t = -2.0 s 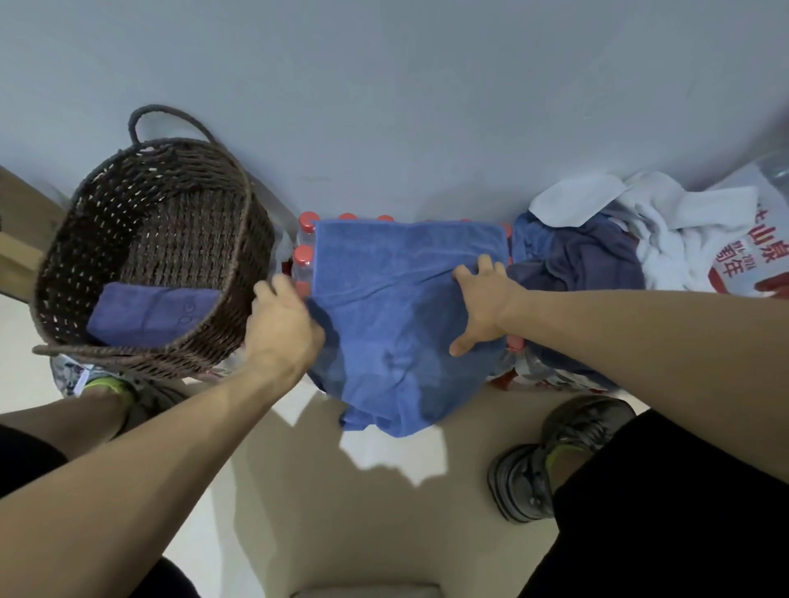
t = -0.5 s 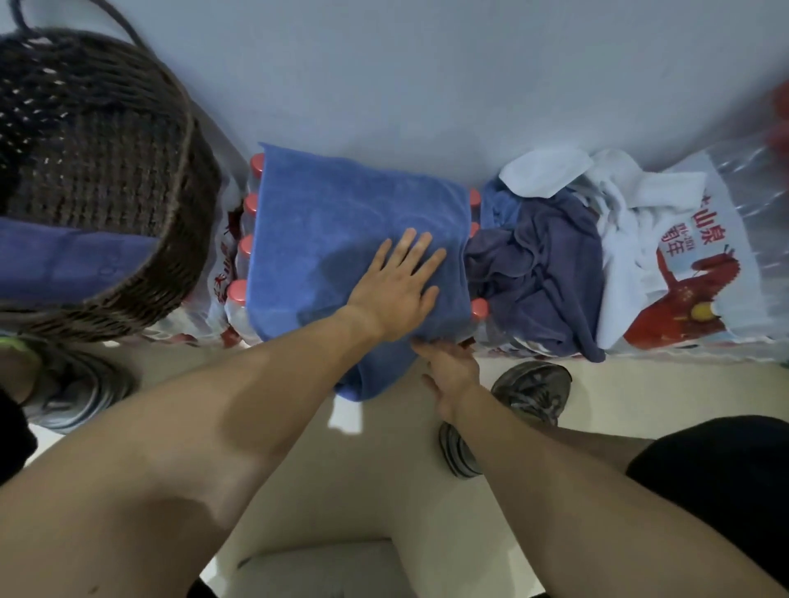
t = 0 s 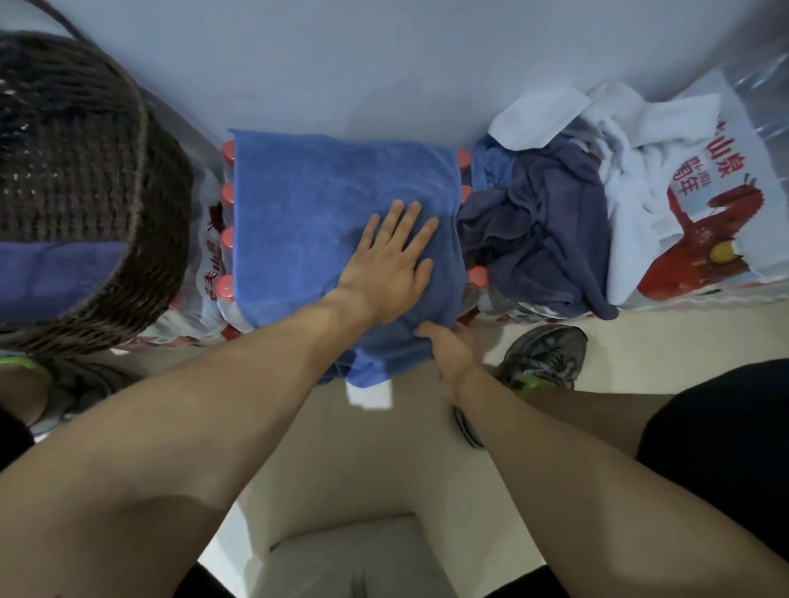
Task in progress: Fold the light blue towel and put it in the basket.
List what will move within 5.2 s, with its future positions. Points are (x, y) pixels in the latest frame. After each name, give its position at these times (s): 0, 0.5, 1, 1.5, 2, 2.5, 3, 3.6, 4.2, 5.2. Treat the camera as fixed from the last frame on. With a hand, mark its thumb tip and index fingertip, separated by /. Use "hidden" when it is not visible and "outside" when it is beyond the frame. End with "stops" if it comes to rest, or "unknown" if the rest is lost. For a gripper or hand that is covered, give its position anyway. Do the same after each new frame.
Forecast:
light blue towel: (345, 247) (346, 253) (351, 256) (359, 263) (363, 290) (354, 249) (354, 244) (339, 266) (347, 254) (358, 225)
left hand: (426, 260)/(429, 218) (427, 259)/(428, 217) (427, 223)/(423, 231) (427, 220)/(417, 227) (404, 234)/(389, 214) (386, 301)/(380, 283) (328, 287)/(343, 275) (418, 201)/(376, 207) (236, 315)/(225, 305) (237, 127)/(242, 133)
right hand: (415, 328)/(417, 321) (419, 376)/(432, 375) (419, 269)/(423, 265) (398, 306)/(408, 301) (412, 289)/(426, 295) (386, 287)/(410, 279) (396, 239)/(408, 245) (357, 261)/(386, 261) (471, 167)/(494, 198) (463, 139)/(463, 151)

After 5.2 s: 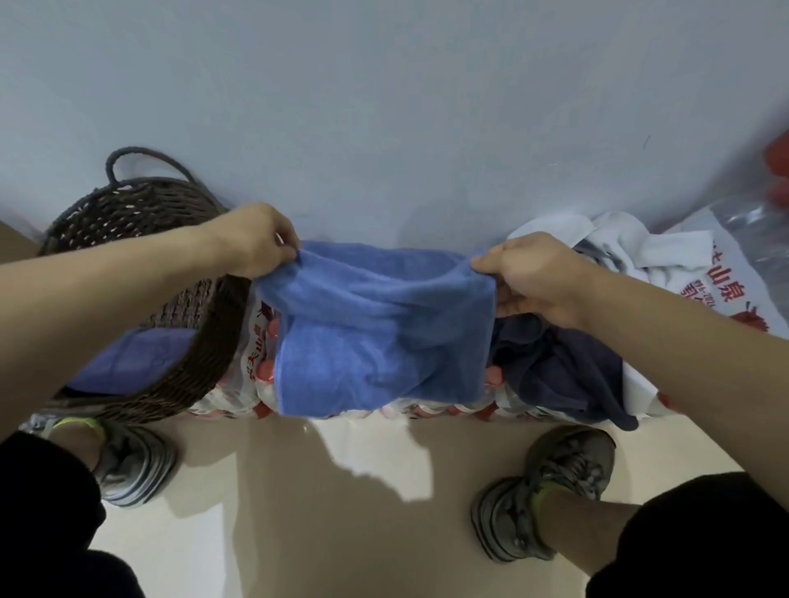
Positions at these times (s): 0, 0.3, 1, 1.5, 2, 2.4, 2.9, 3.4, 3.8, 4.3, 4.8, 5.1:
light blue towel: (382, 328) (383, 323) (383, 330) (384, 325) (376, 325) (378, 330) (377, 335) (373, 337) (369, 338) (377, 326) (379, 333) (385, 334)
left hand: (294, 247)/(297, 250) (289, 231)/(298, 232) (311, 234)/(303, 241) (319, 235)/(313, 228) (317, 217)/(306, 225) (311, 329)/(293, 336) (298, 411)/(284, 417) (274, 427)/(268, 424) (277, 448)/(271, 441) (329, 336)/(325, 333) (418, 287)/(417, 272) (447, 291)/(449, 270)
right hand: (474, 264)/(473, 274) (490, 264)/(495, 268) (479, 260)/(480, 272) (461, 241)/(462, 239) (318, 234)/(321, 223) (314, 224)/(317, 233) (301, 240)/(307, 248) (309, 231)/(316, 239) (288, 237)/(291, 242) (371, 261)/(374, 253) (463, 349)/(489, 346) (444, 370)/(460, 362)

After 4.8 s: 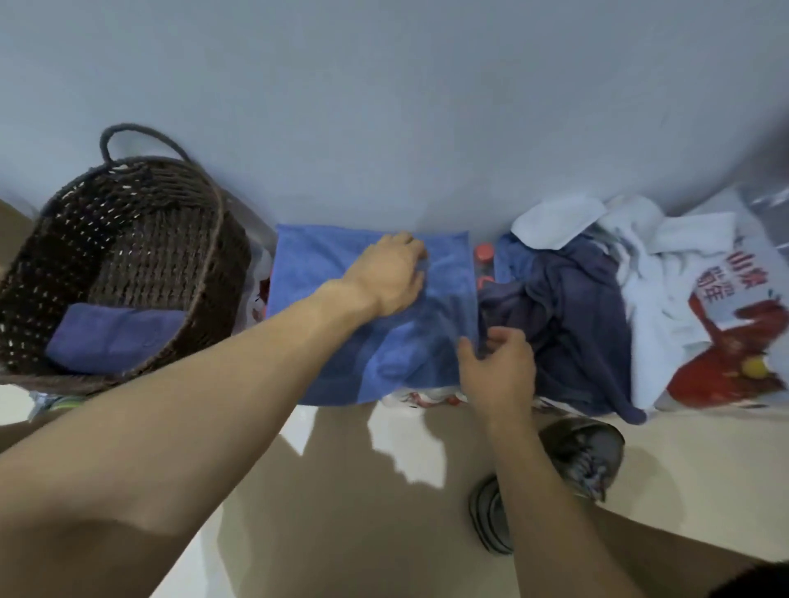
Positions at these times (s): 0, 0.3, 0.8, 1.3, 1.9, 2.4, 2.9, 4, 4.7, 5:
light blue towel: (376, 318) (383, 319) (384, 326) (384, 322) (385, 325) (380, 322) (376, 324) (372, 337) (368, 346) (366, 340)
left hand: (418, 271)/(417, 257) (448, 277)/(451, 255) (452, 280)/(457, 250) (453, 281)/(457, 250) (454, 279)/(455, 251) (440, 294)/(441, 258) (285, 346)/(254, 341) (253, 372)/(245, 406) (264, 399)/(249, 417) (273, 360)/(253, 369)
right hand: (463, 337)/(490, 334) (443, 357)/(459, 349) (453, 354)/(469, 365) (449, 404)/(475, 412) (473, 400)/(478, 406) (468, 403)/(473, 404) (474, 375)/(473, 398) (493, 393)/(493, 395) (458, 421)/(471, 430) (468, 347)/(475, 363)

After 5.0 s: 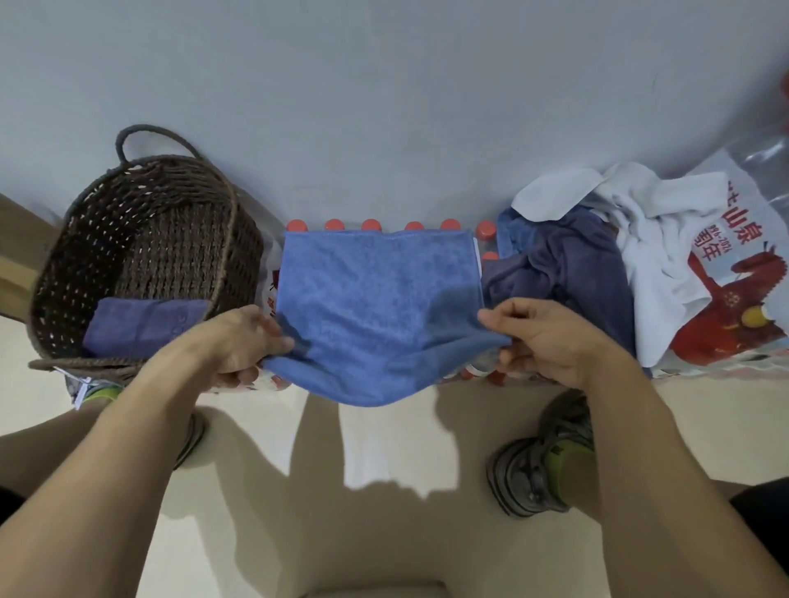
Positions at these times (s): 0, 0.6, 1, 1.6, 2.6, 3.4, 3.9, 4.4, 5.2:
light blue towel: (380, 314) (383, 287) (391, 294) (382, 310) (379, 303) (378, 310) (378, 311) (379, 313) (392, 308)
left hand: (293, 340)/(275, 349) (283, 291)/(281, 302) (276, 281)/(296, 289) (272, 282)/(274, 300) (296, 310)/(268, 304) (277, 331)/(270, 339) (365, 302)/(349, 265) (362, 308)/(347, 266) (367, 303)/(353, 268)
right hand: (476, 314)/(484, 329) (486, 291)/(488, 300) (513, 280)/(497, 295) (476, 251)/(471, 263) (464, 264)/(500, 264) (459, 334)/(475, 353) (436, 324)/(478, 317) (443, 275)/(451, 285) (481, 269)/(485, 275)

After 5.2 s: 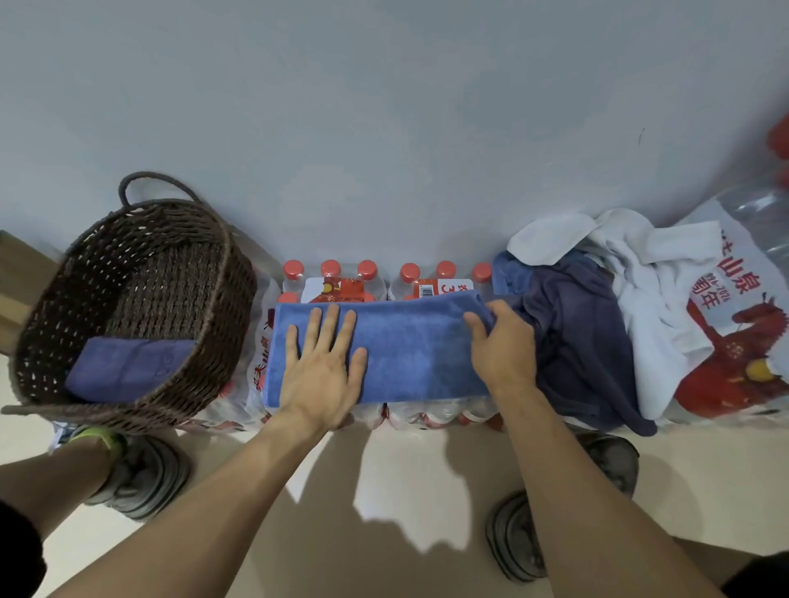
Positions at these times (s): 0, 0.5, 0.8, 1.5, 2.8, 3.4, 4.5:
light blue towel: (385, 351) (393, 346) (342, 364) (344, 350) (361, 370) (384, 363) (383, 354)
left hand: (359, 346)/(347, 310) (356, 328)/(355, 319) (336, 298)/(364, 311) (311, 337)/(298, 341) (328, 291)/(337, 280) (360, 375)/(354, 372) (339, 338)/(322, 346)
right hand: (475, 313)/(480, 320) (449, 288)/(458, 293) (332, 325)/(335, 315) (331, 347)/(331, 315) (394, 334)/(397, 325) (414, 315)/(414, 307) (425, 359)/(422, 352)

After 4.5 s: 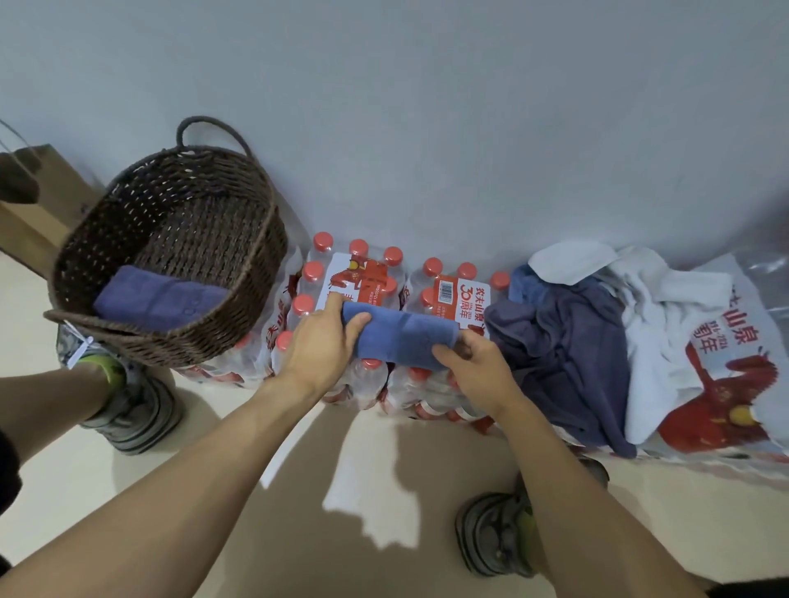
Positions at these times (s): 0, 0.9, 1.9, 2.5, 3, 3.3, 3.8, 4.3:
light blue towel: (399, 337) (398, 340) (401, 339) (428, 296) (245, 230) (173, 193) (199, 252) (193, 257)
left hand: (362, 313)/(344, 317) (366, 318)/(351, 308) (391, 313)/(368, 320) (425, 253)/(435, 235) (233, 176)/(238, 165) (139, 176)/(151, 155) (157, 231)/(180, 232) (164, 233)/(182, 226)
right hand: (437, 349)/(436, 342) (442, 331)/(463, 337) (448, 335)/(461, 338) (372, 290)/(400, 224) (250, 241)/(263, 236) (211, 199)/(221, 196) (231, 262)/(244, 248) (234, 270)/(229, 235)

